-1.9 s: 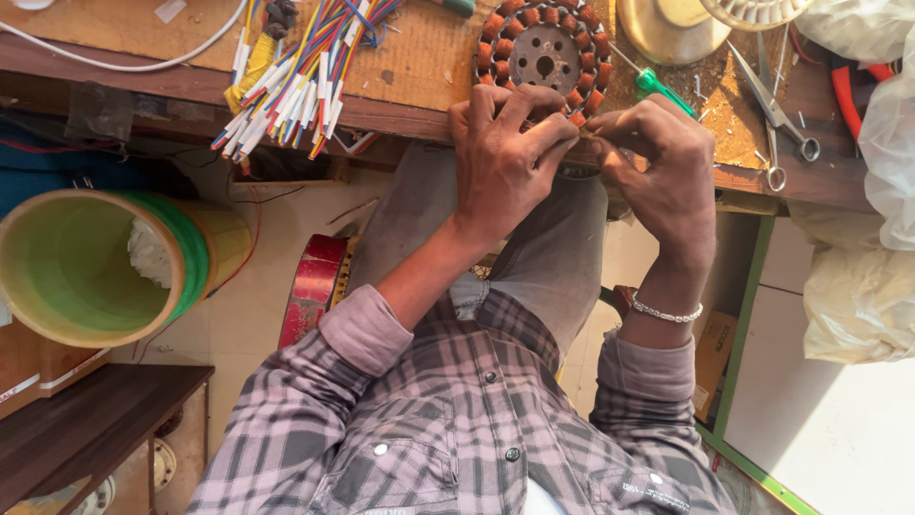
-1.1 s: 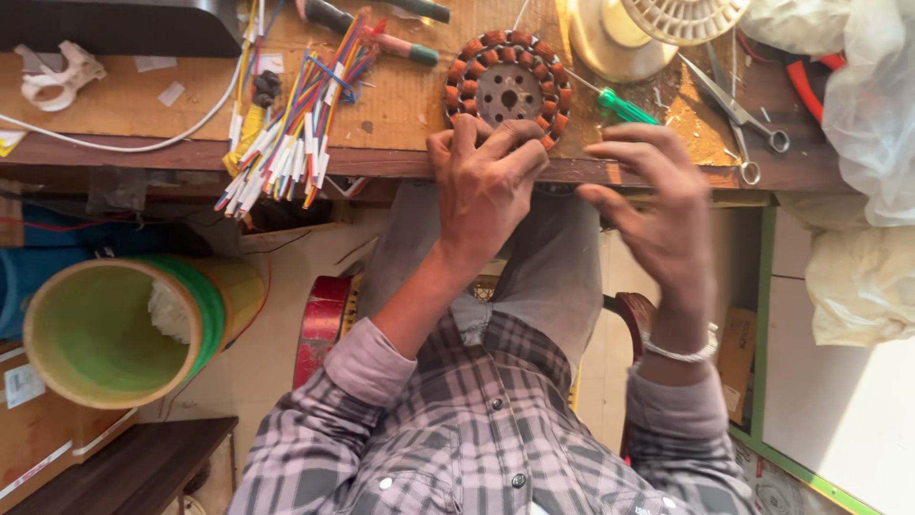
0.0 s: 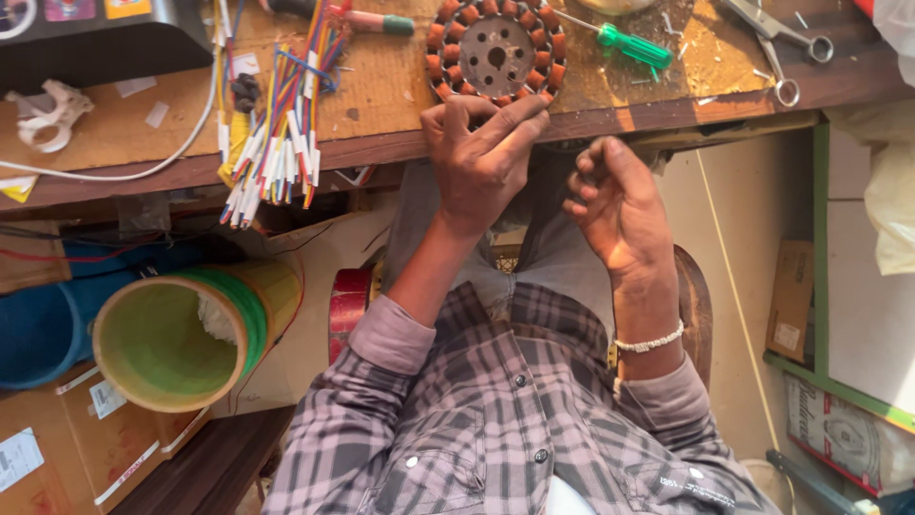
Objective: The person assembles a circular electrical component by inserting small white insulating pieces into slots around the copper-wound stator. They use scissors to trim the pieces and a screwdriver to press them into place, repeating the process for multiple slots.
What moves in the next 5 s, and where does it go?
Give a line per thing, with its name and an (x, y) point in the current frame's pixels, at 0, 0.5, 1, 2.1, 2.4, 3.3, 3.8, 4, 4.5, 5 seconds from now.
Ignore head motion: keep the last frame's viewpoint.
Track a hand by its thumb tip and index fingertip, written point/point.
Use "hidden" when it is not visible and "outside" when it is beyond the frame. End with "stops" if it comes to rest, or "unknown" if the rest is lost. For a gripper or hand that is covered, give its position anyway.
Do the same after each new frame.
right hand: (615, 147)/(600, 153) (584, 189)/(586, 146) (556, 187)/(583, 116) (555, 194)/(560, 161) (552, 190)/(574, 119) (554, 189)/(559, 154) (553, 202)/(560, 174) (598, 160)/(596, 145) (545, 142)/(555, 128) (812, 169)/(797, 189)

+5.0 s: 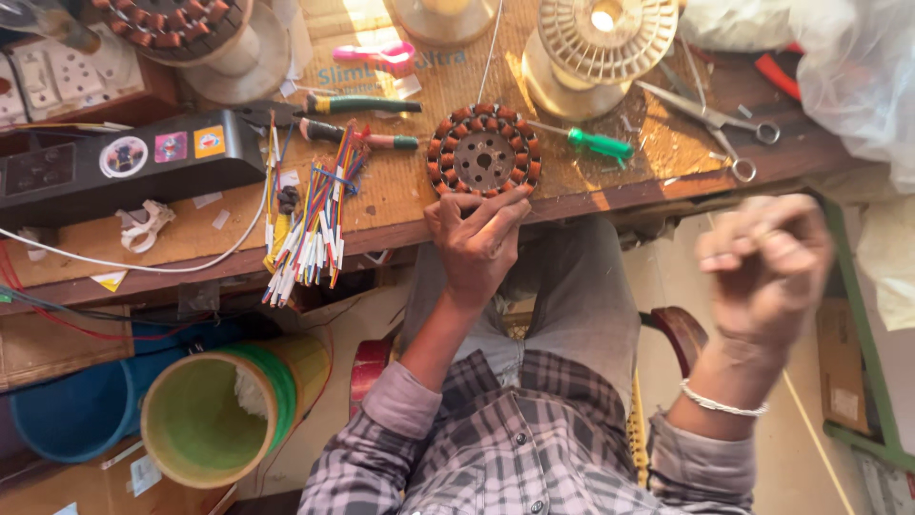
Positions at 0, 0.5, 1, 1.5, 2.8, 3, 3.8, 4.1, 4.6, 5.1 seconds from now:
cream plastic wire spool: (593, 50) (593, 50) outside hidden hidden hidden hidden hidden hidden hidden
small white insulating piece: hidden hidden hidden hidden (593, 76) (587, 86) (540, 313) (515, 321) (515, 311) (507, 319)
left hand: (521, 215)/(527, 205) (513, 268)/(515, 261) (495, 319)/(495, 307) (495, 308)/(495, 296) (489, 308)/(488, 299) (489, 308)/(489, 299) (533, 330)/(529, 308) (519, 315)/(519, 310) (509, 316)/(503, 317) (509, 318)/(509, 316)
right hand: (757, 239)/(751, 255) (716, 34)/(692, 27) outside unknown

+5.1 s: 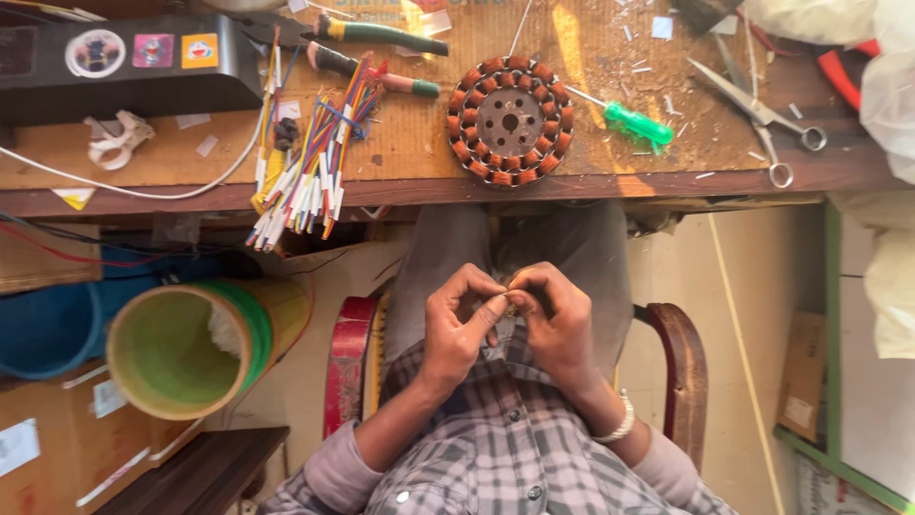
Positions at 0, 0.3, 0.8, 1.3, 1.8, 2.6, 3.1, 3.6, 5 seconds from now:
copper-wound circular stator: (510, 122) (510, 122) (510, 122) (531, 104) (532, 106) (531, 106) (535, 112) (538, 114) (490, 90)
small white insulating piece: (508, 293) (536, 271) (625, 285) (616, 239) (584, 151) hidden hidden hidden hidden
left hand: (511, 293)/(511, 290) (521, 289)/(520, 289) (580, 245)/(570, 210) (559, 159)/(558, 147) (535, 156)/(531, 147) (506, 172)/(499, 165) (470, 208)/(463, 203) (470, 208)/(462, 203) (526, 156)/(548, 16)
right hand: (515, 285)/(522, 281) (539, 273)/(544, 267) (629, 279)/(632, 279) (625, 239)/(636, 242) (566, 163)/(586, 158) (562, 157)/(580, 154) (569, 162)/(565, 149) (570, 159)/(572, 151) (732, 267)/(736, 276)

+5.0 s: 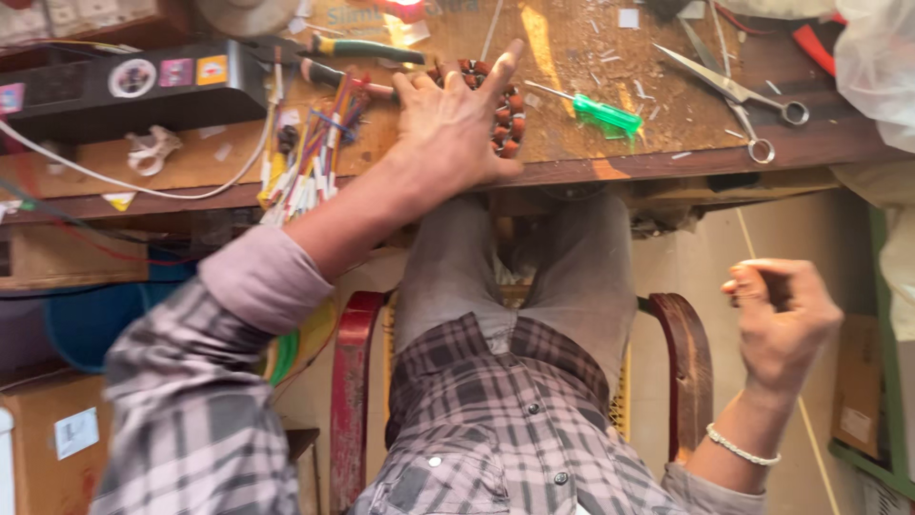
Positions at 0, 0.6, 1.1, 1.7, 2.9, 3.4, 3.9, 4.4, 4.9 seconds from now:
copper-wound circular stator: (475, 114) (488, 130) (490, 119) (484, 119) (479, 116) (469, 118) (480, 105) (472, 110) (494, 122)
green-handled screwdriver: (585, 104) (591, 119) (638, 214) (635, 225) (673, 247) (683, 255) (660, 258) stops
left hand: (510, 171)/(512, 42) (502, 166)/(491, 102) (500, 182)/(506, 167) (519, 170)/(507, 146) (521, 150)/(505, 134) (523, 145)/(507, 139) (505, 122)/(506, 93) (503, 173)/(492, 34) (442, 193)/(542, 109)
right hand: (736, 263)/(742, 272) (612, 136)/(627, 109) (633, 222)/(648, 213) (629, 232)/(646, 223) (665, 256)/(680, 252) (675, 266)/(689, 262) (655, 264)/(666, 256) stops

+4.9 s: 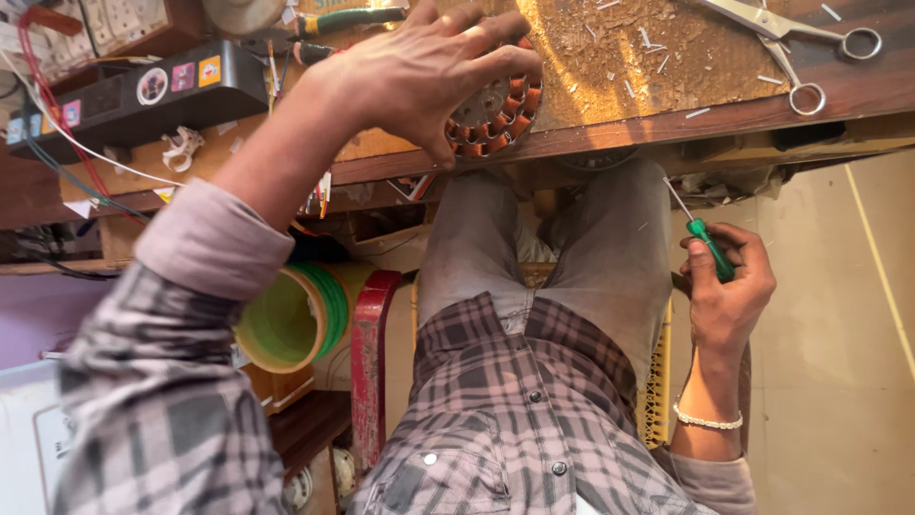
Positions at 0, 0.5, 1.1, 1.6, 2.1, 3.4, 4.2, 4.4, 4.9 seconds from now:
copper-wound circular stator: (476, 90) (472, 103) (474, 96) (462, 90) (474, 84) (460, 86) stops
green-handled screwdriver: (698, 229) (683, 236) (676, 236) (648, 245) (649, 253) (599, 121) (589, 120) (584, 118) (583, 98)
left hand: (431, 171)/(528, 70) (502, 150)/(487, 96) (492, 159)/(492, 143) (519, 144)/(504, 120) (520, 137)/(513, 126) (522, 133)/(508, 84) stops
right hand: (694, 238)/(711, 228) (680, 244)/(695, 235) (672, 246)/(686, 235) (650, 257)/(662, 244) (648, 267)/(656, 250) (605, 117)/(614, 109) (589, 120)/(597, 104) (586, 120)/(596, 105) (583, 89)/(595, 79)

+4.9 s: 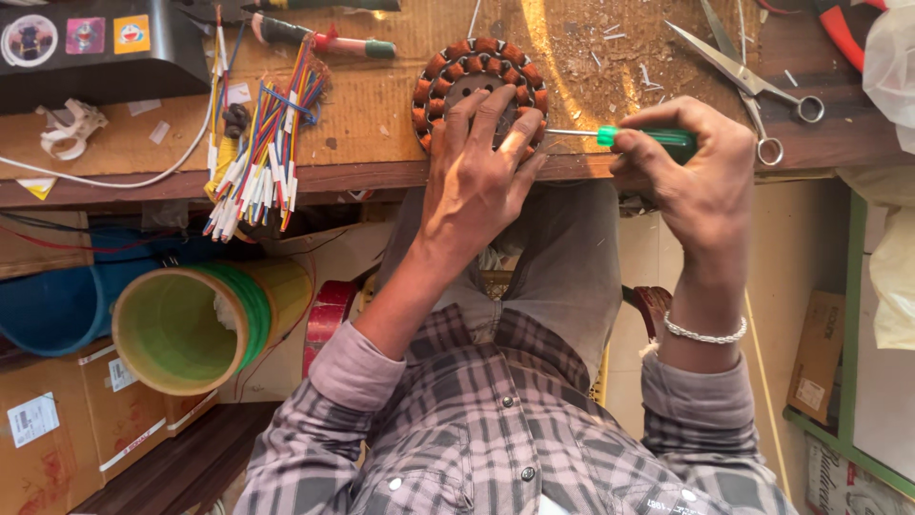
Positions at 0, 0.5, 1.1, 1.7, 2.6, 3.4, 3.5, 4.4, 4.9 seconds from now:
copper-wound circular stator: (479, 106) (482, 97) (509, 103) (512, 113) (509, 115) stops
green-handled screwdriver: (615, 136) (640, 138) (657, 160) (623, 185) (672, 169) (636, 148) (645, 140) stops
left hand: (534, 157)/(532, 110) (528, 176)/(499, 52) (501, 194)/(560, 59) (488, 192)/(559, 63) (486, 201)/(557, 66) stops
right hand: (618, 128)/(626, 119) (665, 132)/(675, 114) (667, 159)/(717, 135) (619, 189)/(672, 171) (659, 164)/(738, 151) (634, 134)/(691, 125) (643, 124)/(703, 111) (662, 116)/(706, 100) (646, 113)/(700, 104)

